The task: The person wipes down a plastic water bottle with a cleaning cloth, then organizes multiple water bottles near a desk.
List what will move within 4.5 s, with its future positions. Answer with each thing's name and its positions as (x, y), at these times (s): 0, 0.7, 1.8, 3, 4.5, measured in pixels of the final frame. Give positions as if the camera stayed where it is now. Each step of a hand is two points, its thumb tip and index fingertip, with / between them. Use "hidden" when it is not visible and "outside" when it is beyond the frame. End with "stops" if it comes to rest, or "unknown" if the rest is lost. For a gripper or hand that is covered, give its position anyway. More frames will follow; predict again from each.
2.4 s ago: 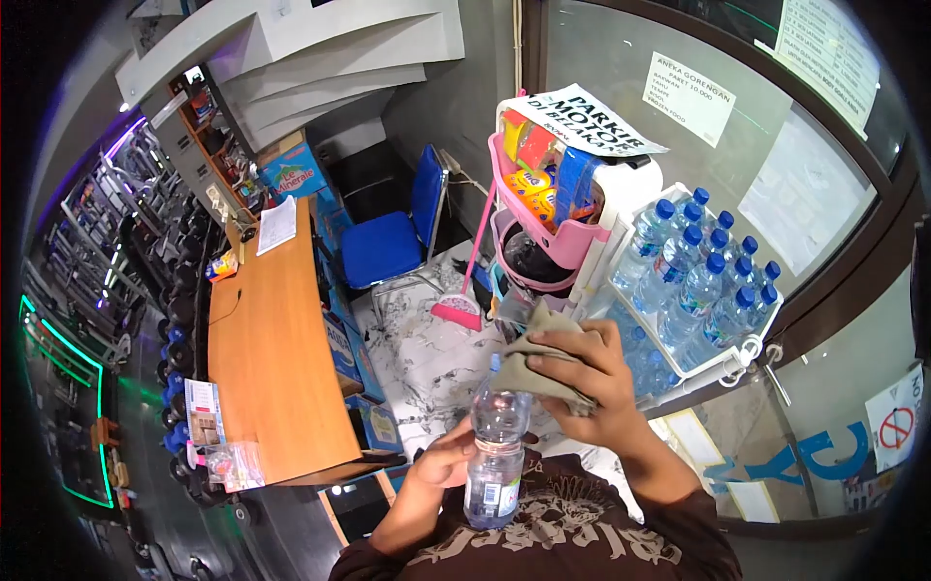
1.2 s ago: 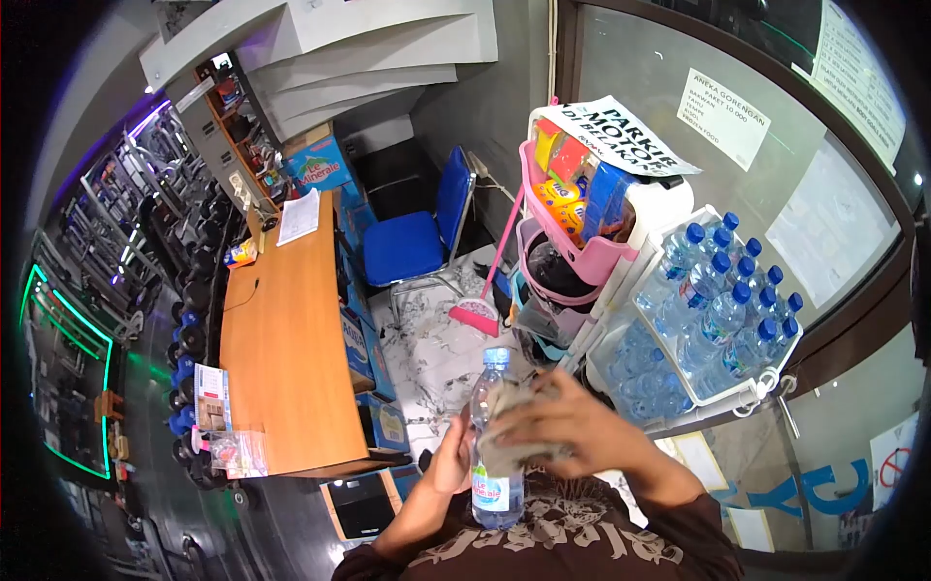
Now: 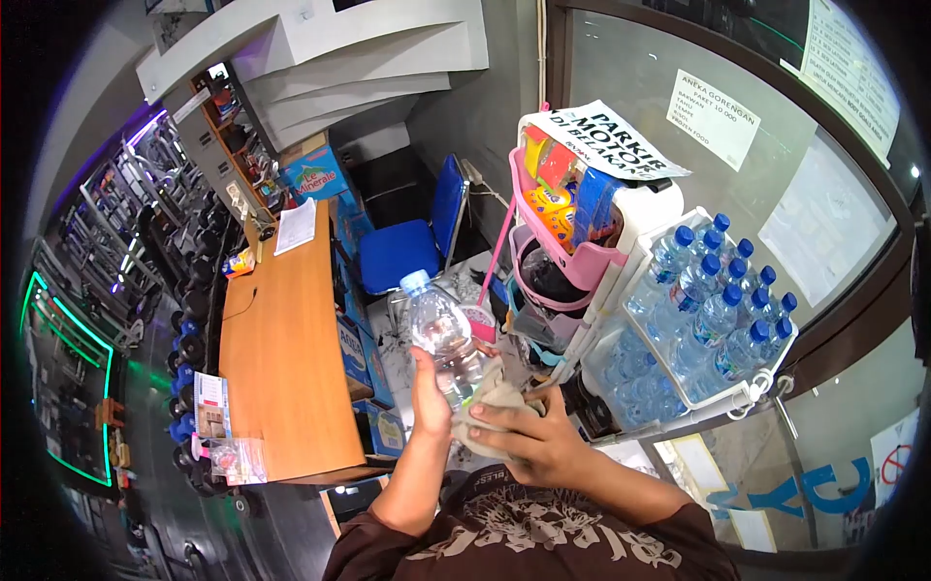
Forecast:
clear plastic water bottle with light blue cap: (448, 346) (440, 352) (430, 334) (415, 296) (597, 346)
grey-beige cleaning cloth: (492, 414) (517, 432) (487, 380) (445, 357) (742, 369)
left hand: (405, 348)/(475, 343) (400, 342)/(431, 319) (411, 337)/(464, 309) (427, 300)/(436, 277) (622, 361)/(589, 330)
right hand: (508, 456)/(472, 433) (521, 461)/(506, 435) (500, 419)/(470, 377) (446, 388)/(429, 340) (732, 377)/(737, 364)

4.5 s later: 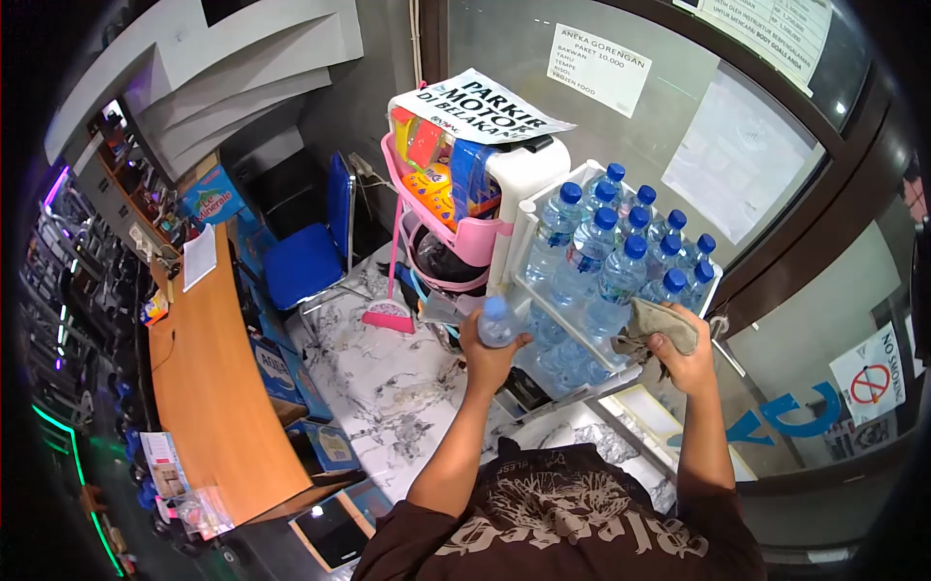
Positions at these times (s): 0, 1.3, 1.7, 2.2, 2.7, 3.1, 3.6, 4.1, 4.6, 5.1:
clear plastic water bottle with light blue cap: (496, 325) hidden (521, 325) hidden hidden hidden hidden hidden hidden hidden
grey-beige cleaning cloth: (658, 328) (661, 321) (659, 319) (619, 325) (344, 457) (337, 458) (343, 496) (322, 565) outside outside
left hand: (526, 335)/(484, 310) (552, 309)/(526, 284) (531, 342)/(509, 317) (446, 450)/(434, 429) (376, 516)/(349, 467) (368, 512)/(341, 468) (347, 525)/(343, 505) outside outside outside
right hand: (647, 339)/(651, 323) (674, 329)/(661, 321) (666, 322)/(658, 308) (608, 330)/(622, 311) (344, 469)/(338, 441) (331, 467)/(332, 447) (334, 502)/(337, 492) (313, 568)/(318, 557) outside outside

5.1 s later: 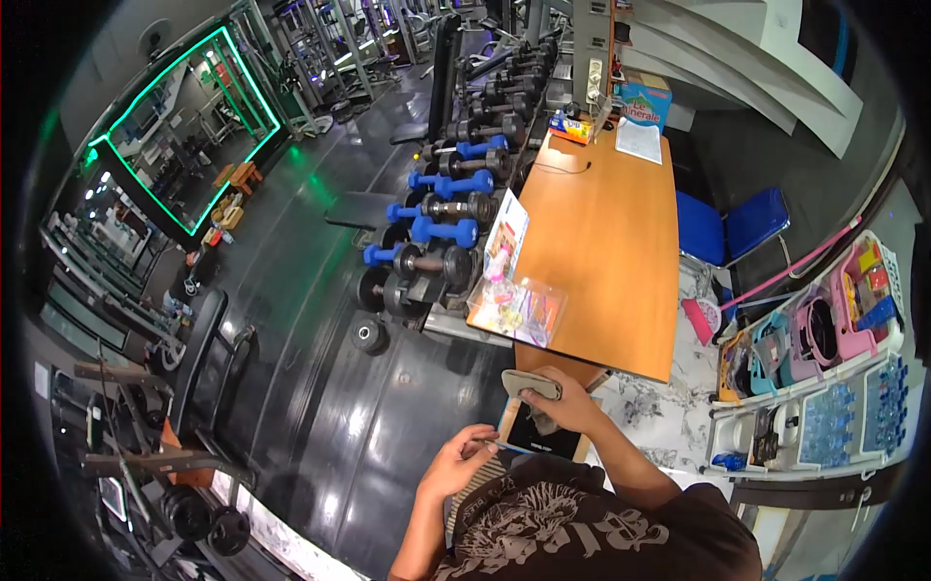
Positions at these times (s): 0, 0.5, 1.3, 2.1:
grey-beige cleaning cloth: (532, 392) (532, 350) (472, 317) (293, 421)
spray bottle with pink nozzle: (495, 280) (495, 280) (495, 272) (372, 291)
left hand: (492, 447)/(492, 430) (497, 307)/(484, 277) (492, 280)/(496, 258) (347, 308)/(363, 307)
right hand: (526, 394)/(531, 377) (525, 349)/(534, 342) (463, 315)/(479, 322) (287, 412)/(298, 424)

